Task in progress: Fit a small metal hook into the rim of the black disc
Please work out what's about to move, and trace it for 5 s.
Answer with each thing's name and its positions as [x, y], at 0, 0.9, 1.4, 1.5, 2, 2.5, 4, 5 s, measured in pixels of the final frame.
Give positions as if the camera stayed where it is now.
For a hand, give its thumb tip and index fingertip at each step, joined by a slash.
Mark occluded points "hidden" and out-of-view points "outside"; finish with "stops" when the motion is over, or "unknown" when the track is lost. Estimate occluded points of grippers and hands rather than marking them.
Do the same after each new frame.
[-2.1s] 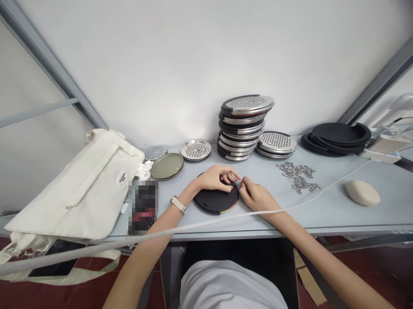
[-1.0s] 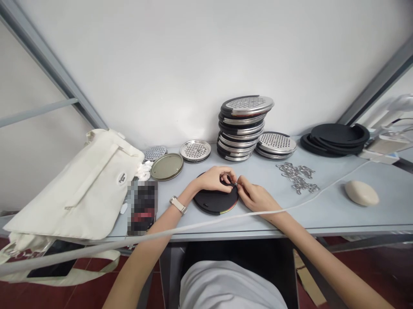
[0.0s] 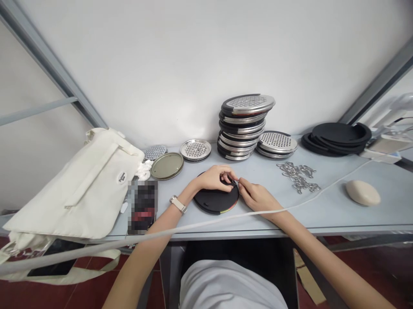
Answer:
right hand: [241, 187]/[238, 190] [240, 186]/[239, 191] [242, 186]/[240, 191] [241, 186]/[239, 190] [239, 185]/[233, 181] [237, 182]/[231, 182] [239, 186]/[237, 190] [237, 188]/[240, 195]

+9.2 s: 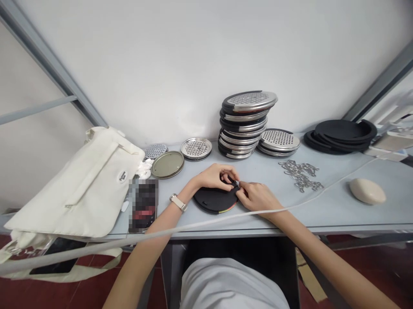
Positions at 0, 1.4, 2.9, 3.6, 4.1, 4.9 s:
left hand: [232, 189]/[240, 181] [231, 188]/[240, 179] [231, 187]/[239, 178] [231, 187]/[239, 180] [234, 187]/[240, 179] [237, 181]/[239, 179]
right hand: [240, 189]/[242, 194] [239, 188]/[241, 192] [239, 187]/[239, 187] [239, 187]/[240, 190] [239, 186]/[240, 190] [239, 184]/[237, 186]

